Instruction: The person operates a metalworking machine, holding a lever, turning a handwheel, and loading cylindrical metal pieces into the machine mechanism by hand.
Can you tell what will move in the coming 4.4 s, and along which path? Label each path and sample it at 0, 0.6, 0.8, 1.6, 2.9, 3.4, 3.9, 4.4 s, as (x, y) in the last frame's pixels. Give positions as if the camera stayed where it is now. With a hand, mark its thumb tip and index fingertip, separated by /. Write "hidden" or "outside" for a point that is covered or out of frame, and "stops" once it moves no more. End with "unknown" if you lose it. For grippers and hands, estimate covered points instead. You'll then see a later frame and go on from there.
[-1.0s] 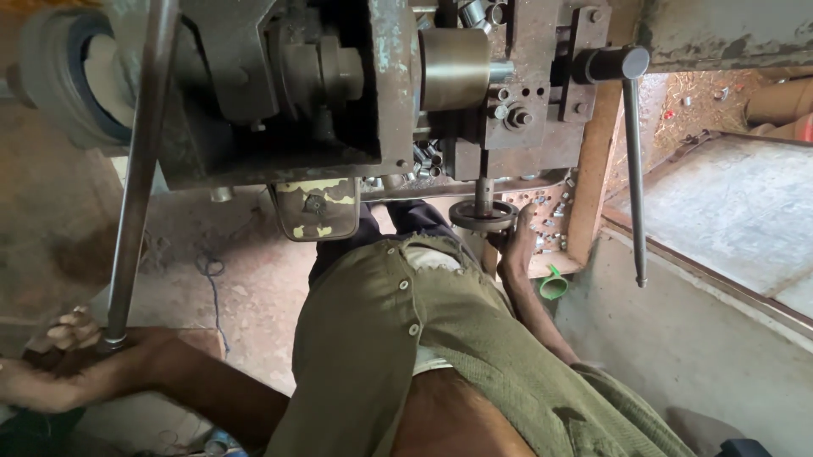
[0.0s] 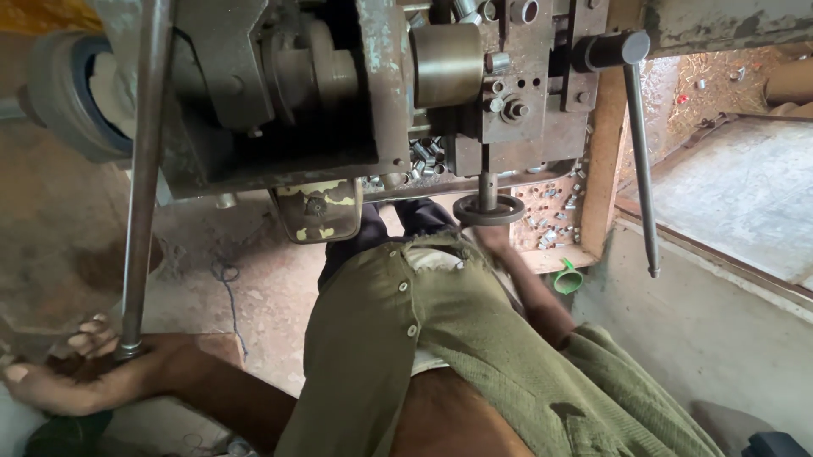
long steel lever: (144, 178) (153, 174) (149, 172) (145, 169) (161, 172) (141, 168) stops
left hand: (98, 346)/(31, 374) (95, 351)/(37, 377) (88, 348)/(29, 368) (83, 345)/(21, 361) (115, 344)/(62, 375) (88, 342)/(14, 369) (97, 329)/(27, 366) (84, 344)/(24, 367)
right hand: (460, 213)/(461, 213) (473, 219)/(464, 206) (491, 223)/(478, 220) (546, 200)/(506, 221) (477, 213)/(468, 207) (488, 222)/(481, 208) (542, 201)/(502, 217) (531, 202)/(505, 223)

